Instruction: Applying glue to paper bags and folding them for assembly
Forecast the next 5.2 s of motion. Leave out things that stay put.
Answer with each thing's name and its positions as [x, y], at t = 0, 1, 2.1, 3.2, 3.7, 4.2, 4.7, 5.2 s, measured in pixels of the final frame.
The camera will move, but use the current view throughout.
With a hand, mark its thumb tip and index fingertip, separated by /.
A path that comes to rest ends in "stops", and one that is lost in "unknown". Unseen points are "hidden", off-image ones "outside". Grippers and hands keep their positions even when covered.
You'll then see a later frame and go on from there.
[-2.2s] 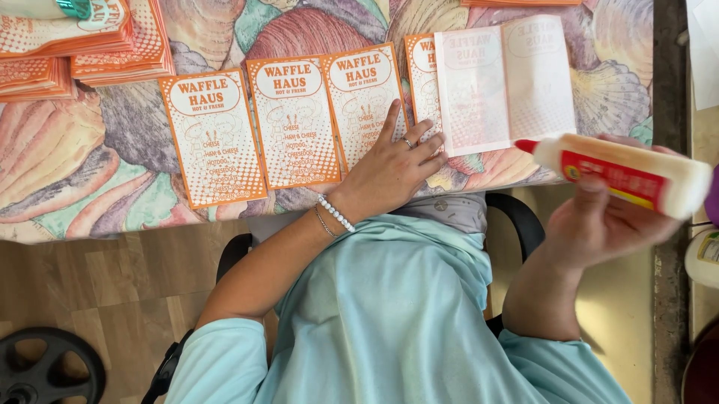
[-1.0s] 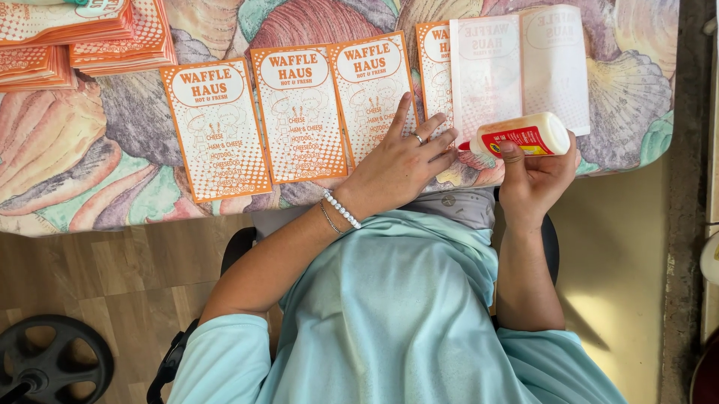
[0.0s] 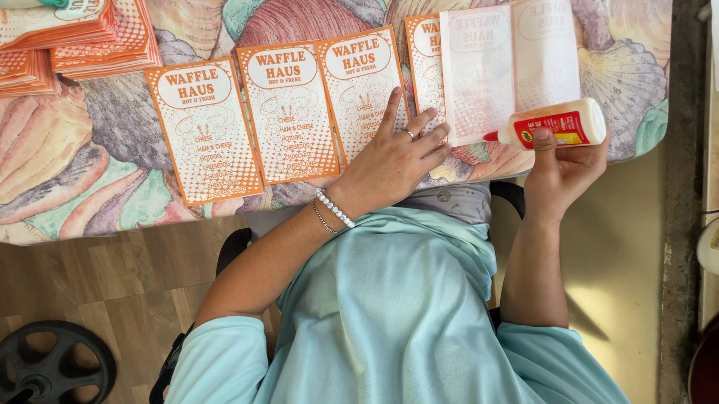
white glue bottle with red label: [553, 126] [643, 123] [526, 117] [514, 56] [508, 14] outside outside [642, 96]
left hand: [433, 163]/[446, 150] [433, 162]/[443, 149] [432, 159]/[441, 151] [429, 161]/[441, 146] [427, 160]/[436, 151] [428, 158]/[433, 152] [424, 159]/[437, 151] [473, 61]/[486, 41]
right hand: [542, 125]/[568, 119] [639, 115]/[682, 109] [517, 117]/[544, 95] [498, 55]/[528, 35] [492, 12]/outside outside outside [648, 93]/[680, 99]

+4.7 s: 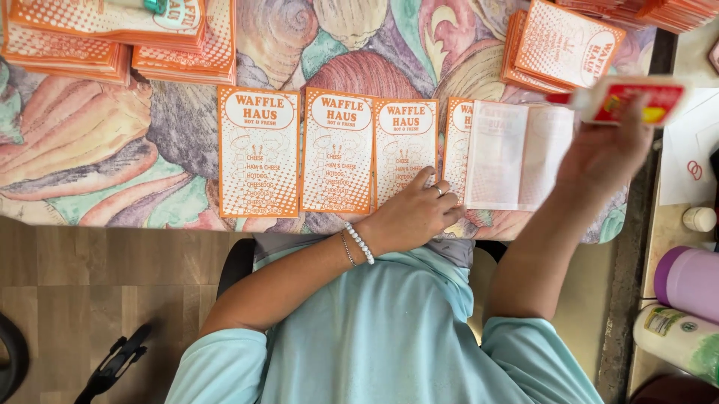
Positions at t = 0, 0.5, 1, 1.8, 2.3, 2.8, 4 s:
white glue bottle with red label: [629, 101] [613, 195] [595, 197] [629, 213] stops
Waffle Haus paper bag: [520, 156] [520, 156] [514, 162] [565, 275] [533, 273] [506, 215] [487, 242]
left hand: [448, 213]/[459, 209] [505, 144]/[519, 132] [507, 129]/[563, 94] [562, 192]/[650, 185] [551, 252]/[625, 231] [447, 218]/[440, 217] [488, 207]/[492, 202]
right hand: [635, 94]/[637, 84] [621, 195]/[644, 206] [616, 210]/[624, 213] [683, 233]/[688, 212] [541, 261]/[541, 257] [574, 294]/[683, 189] [529, 216]/[620, 184]

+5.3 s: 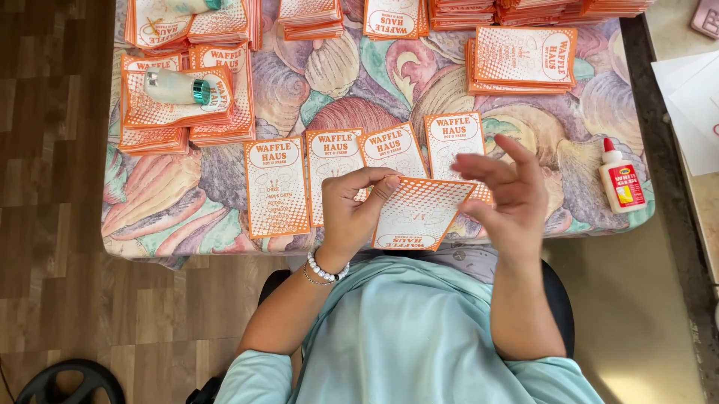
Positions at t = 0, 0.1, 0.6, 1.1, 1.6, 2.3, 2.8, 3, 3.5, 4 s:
Waffle Haus paper bag: [418, 214] [418, 214] [420, 217] [448, 217] [431, 170] [453, 206] [454, 206] [453, 208] [454, 205] [435, 199]
left hand: [396, 175]/[401, 177] [396, 177]/[399, 178] [391, 187]/[393, 188] [416, 187]/[417, 190] [365, 161]/[371, 166] [398, 186]/[398, 179] [389, 188]/[389, 187] [387, 187]/[387, 185] [385, 187]/[385, 186] [393, 193]/[396, 191]
right hand: [455, 205]/[499, 137] [453, 188]/[503, 138] [467, 183]/[541, 133] [507, 169]/[590, 115] [485, 201]/[505, 160] [499, 191]/[533, 152] [523, 187]/[569, 155] [522, 185]/[572, 151] [533, 182]/[592, 145] [472, 200]/[494, 167]

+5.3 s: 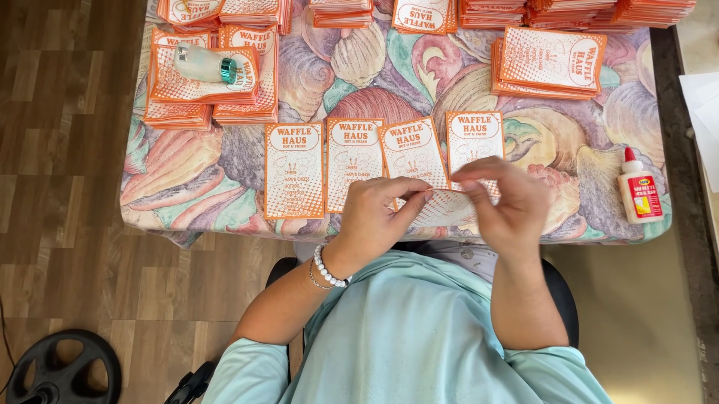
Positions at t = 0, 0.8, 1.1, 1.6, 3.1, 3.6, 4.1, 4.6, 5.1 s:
Waffle Haus paper bag: [438, 206] [446, 207] [447, 206] [446, 206] [449, 208] [451, 195] [425, 178] stops
left hand: [423, 191]/[430, 191] [415, 185]/[412, 182] [418, 186]/[414, 183] [419, 187]/[415, 186] [437, 184]/[439, 186] [420, 176]/[418, 176] [371, 150]/[371, 153] [417, 159]/[419, 162] [369, 152]/[372, 153]
right hand: [463, 175]/[458, 179] [574, 173]/[580, 166] [592, 168]/[573, 188] [574, 174]/[581, 181] [479, 189]/[486, 166] [472, 196]/[494, 163] [618, 174]/[612, 160] [440, 163]/[444, 164] [614, 161]/[604, 169]

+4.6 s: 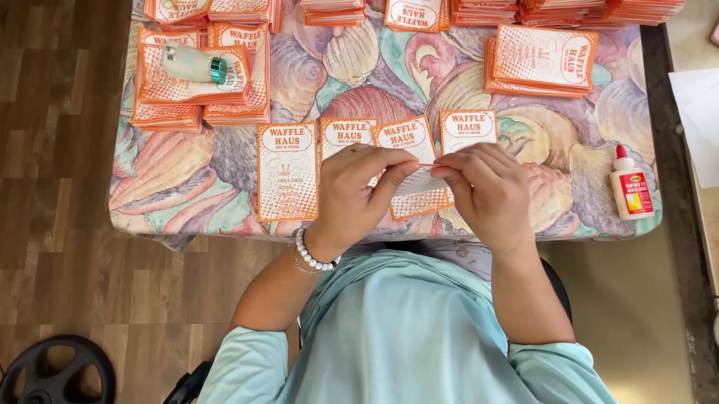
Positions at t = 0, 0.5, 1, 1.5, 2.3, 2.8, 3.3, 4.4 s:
Waffle Haus paper bag: [420, 180] [423, 183] [432, 186] [435, 189] [464, 190] [471, 189] [466, 192] [461, 194]
left hand: [412, 159]/[413, 162] [364, 152]/[367, 153] [366, 157]/[368, 158] [368, 159]/[370, 161] [425, 152]/[424, 153] [433, 157]/[431, 158] [420, 157]/[419, 159] [415, 160]/[413, 162]
right hand: [434, 163]/[439, 164] [607, 159]/[597, 167] [485, 184]/[545, 130] [517, 178]/[576, 139] [596, 182]/[595, 178] [630, 193]/[595, 235] [595, 190]/[598, 197] [610, 178]/[566, 190]

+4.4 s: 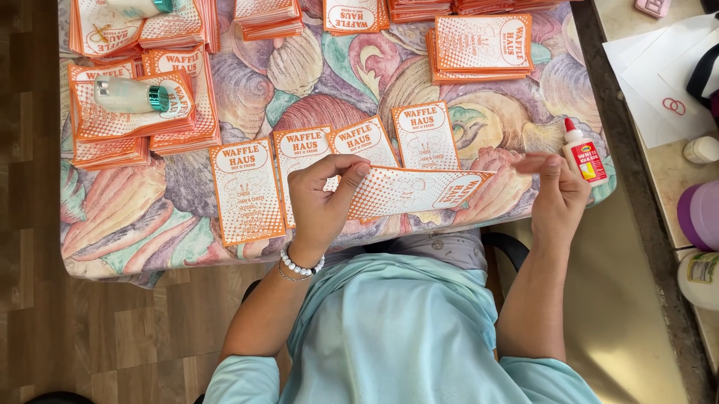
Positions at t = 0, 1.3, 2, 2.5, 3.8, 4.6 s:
Waffle Haus paper bag: [415, 191] [410, 191] [377, 190] [375, 192] [363, 190] [387, 186]
left hand: [364, 163]/[364, 165] [369, 171]/[369, 169] [317, 165]/[320, 167] [318, 163]/[322, 169] [300, 172]/[297, 177] [340, 170]/[346, 170]
right hand: [556, 153]/[520, 170] [491, 171]/[510, 171] [518, 172]/[504, 178] [436, 176]/[479, 124] [421, 160]/[423, 159] [419, 164]/[454, 113]

